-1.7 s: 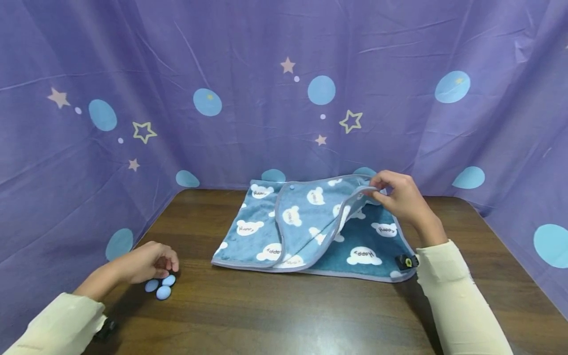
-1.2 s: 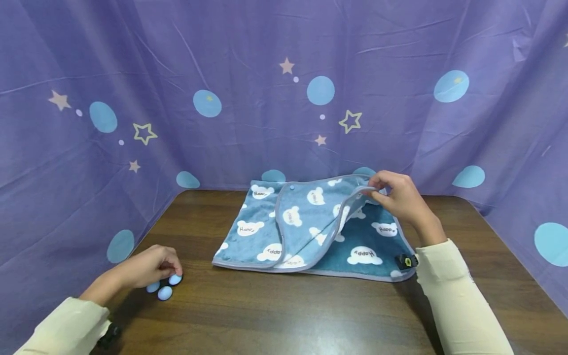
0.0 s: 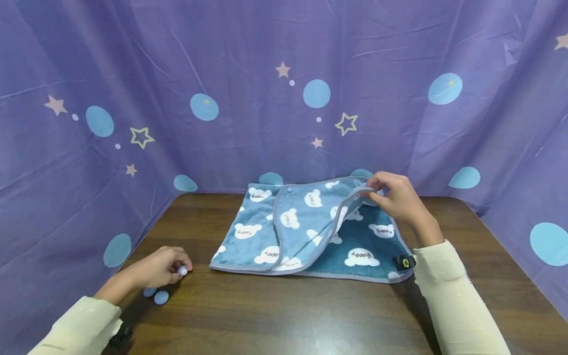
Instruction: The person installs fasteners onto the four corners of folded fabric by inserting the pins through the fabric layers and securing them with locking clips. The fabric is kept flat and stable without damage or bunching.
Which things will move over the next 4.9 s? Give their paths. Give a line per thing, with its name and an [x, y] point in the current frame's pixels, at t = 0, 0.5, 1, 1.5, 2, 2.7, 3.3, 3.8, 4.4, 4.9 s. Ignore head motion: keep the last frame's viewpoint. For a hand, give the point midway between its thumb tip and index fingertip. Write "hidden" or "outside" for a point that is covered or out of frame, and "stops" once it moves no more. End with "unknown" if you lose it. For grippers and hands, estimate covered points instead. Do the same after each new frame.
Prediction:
blue bear-print folded blanket: [313, 231] [314, 231] [313, 231] [314, 231] [313, 231] [314, 231] [313, 230] [313, 231] [317, 236] [321, 242]
light blue round locking clip: [183, 270] [200, 240] [240, 209] [283, 200] [316, 195] [336, 189] [337, 190] [340, 192] [355, 186] hidden
left hand: [180, 273] [197, 240] [237, 210] [280, 199] [314, 196] [333, 189] [334, 190] [337, 193] [342, 191] [349, 204]
right hand: [362, 191] [361, 192] [355, 195] [350, 198] [343, 197] [340, 198] [339, 198] [343, 196] [357, 190] [358, 198]

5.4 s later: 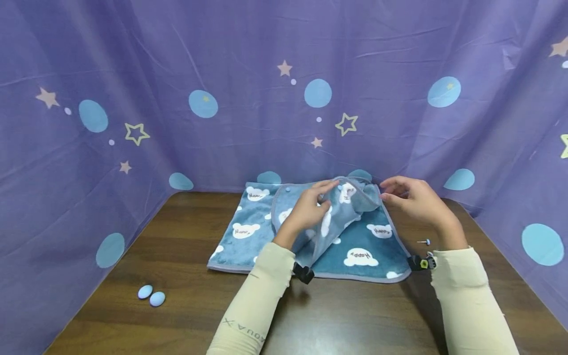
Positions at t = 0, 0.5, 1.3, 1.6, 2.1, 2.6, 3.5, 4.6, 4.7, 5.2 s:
fastener pin with blue head: hidden [428, 256] [428, 254] [430, 254] [430, 250] [425, 239] [405, 228] [391, 216] stops
left hand: [328, 191] [294, 183] [277, 197] [275, 203] [288, 199] [327, 214] [352, 280] [351, 272] [350, 270] [350, 259]
right hand: [375, 194] [399, 218] [421, 257] [422, 257] [421, 252] [418, 244] [401, 232] [385, 218] stops

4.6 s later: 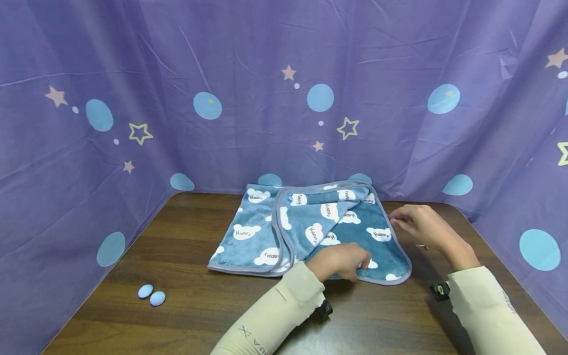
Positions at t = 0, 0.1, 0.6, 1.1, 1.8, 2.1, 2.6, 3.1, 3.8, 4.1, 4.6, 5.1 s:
blue bear-print folded blanket: [311, 231] [311, 231] [311, 229] [311, 229] [310, 229] [309, 227] [304, 223] [304, 222] [300, 221] [297, 219] [314, 240] [314, 240]
fastener pin with blue head: [391, 219] [391, 219] [394, 219] [393, 219] [392, 214] [386, 211] [371, 210] [370, 205] [364, 203] [360, 197] hidden hidden
left hand: [351, 274] [350, 272] [350, 261] [352, 261] [355, 225] [349, 215] [345, 205] [349, 206] [345, 203] [341, 200] [341, 203] [335, 212]
right hand: [385, 221] [385, 221] [387, 221] [388, 221] [387, 216] [380, 213] [368, 212] [366, 206] [361, 203] [359, 193] [358, 192] [366, 194]

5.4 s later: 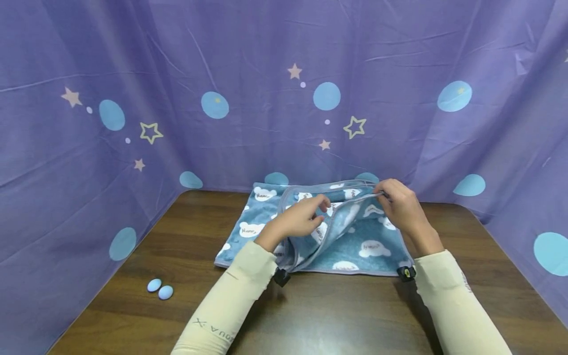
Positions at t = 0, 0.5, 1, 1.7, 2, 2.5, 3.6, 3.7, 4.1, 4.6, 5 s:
light blue round locking clip: [154, 285] [154, 285] [154, 285] [154, 285] [154, 285] [156, 285] [183, 234] [194, 225] [239, 200] [287, 197] [323, 202]
left hand: [320, 212] [253, 226] [214, 243] [174, 265] [156, 271] [152, 288] [182, 234] [192, 227] [236, 200] [283, 197] [319, 202]
right hand: [371, 193] [373, 192] [373, 191] [371, 192] [370, 192] [371, 192] [369, 193] [368, 194] [366, 196] [360, 199] [354, 202]

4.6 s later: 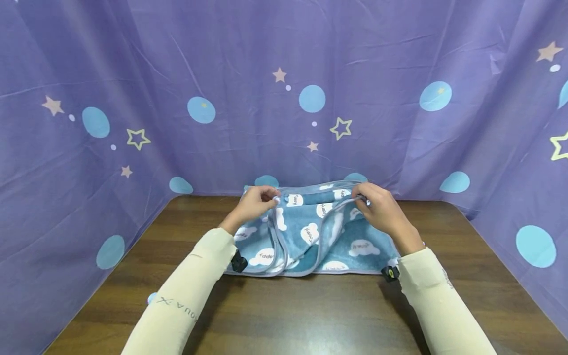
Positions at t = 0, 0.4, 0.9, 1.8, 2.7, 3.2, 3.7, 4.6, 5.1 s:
blue bear-print folded blanket: [305, 231] [304, 232] [306, 233] [306, 234] [308, 240] [309, 243] [302, 229] stops
light blue round locking clip: [276, 199] [312, 203] [331, 196] [336, 197] hidden hidden hidden hidden hidden
left hand: [272, 199] [308, 203] [325, 195] [329, 195] [338, 208] [340, 210] [311, 193] [276, 197] [275, 203]
right hand: [347, 199] [341, 202] [339, 205] [340, 202] [351, 201] [350, 204] [373, 212] [413, 245] [416, 248]

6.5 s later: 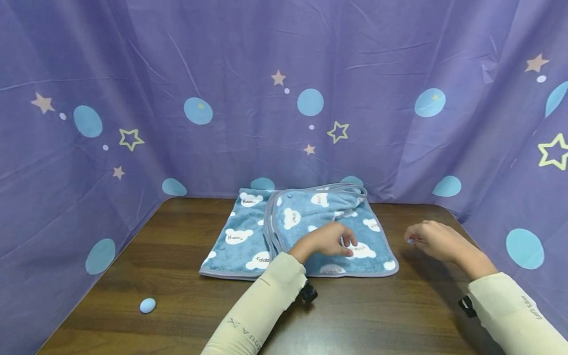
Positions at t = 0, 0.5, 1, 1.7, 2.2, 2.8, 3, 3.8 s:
blue bear-print folded blanket: [300, 231] [300, 231] [300, 233] [294, 230] [288, 229] stops
fastener pin with blue head: [410, 241] [403, 240] [400, 237] [388, 222] [371, 213] [365, 207] [363, 205] [357, 206]
left hand: [347, 251] [364, 272] [364, 270] [360, 233] [347, 210] [344, 204] [345, 205] [347, 210]
right hand: [404, 243] [398, 243] [394, 239] [382, 224] [365, 215] [358, 208] [357, 206] [351, 204]

